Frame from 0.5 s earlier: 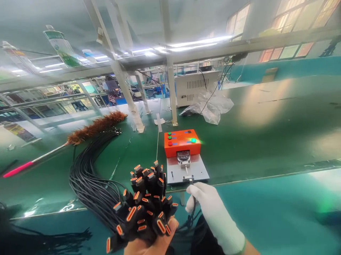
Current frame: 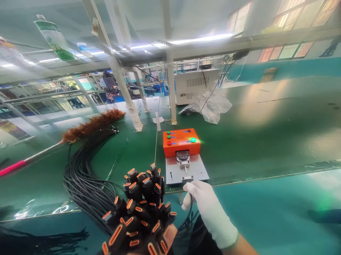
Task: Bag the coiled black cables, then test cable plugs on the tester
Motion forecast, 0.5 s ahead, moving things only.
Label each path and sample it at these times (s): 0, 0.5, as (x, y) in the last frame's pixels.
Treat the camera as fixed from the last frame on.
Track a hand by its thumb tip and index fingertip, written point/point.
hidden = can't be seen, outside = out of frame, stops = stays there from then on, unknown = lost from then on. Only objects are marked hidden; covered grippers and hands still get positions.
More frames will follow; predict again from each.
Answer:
right hand: (188, 183)/(185, 191) (193, 193)/(191, 198)

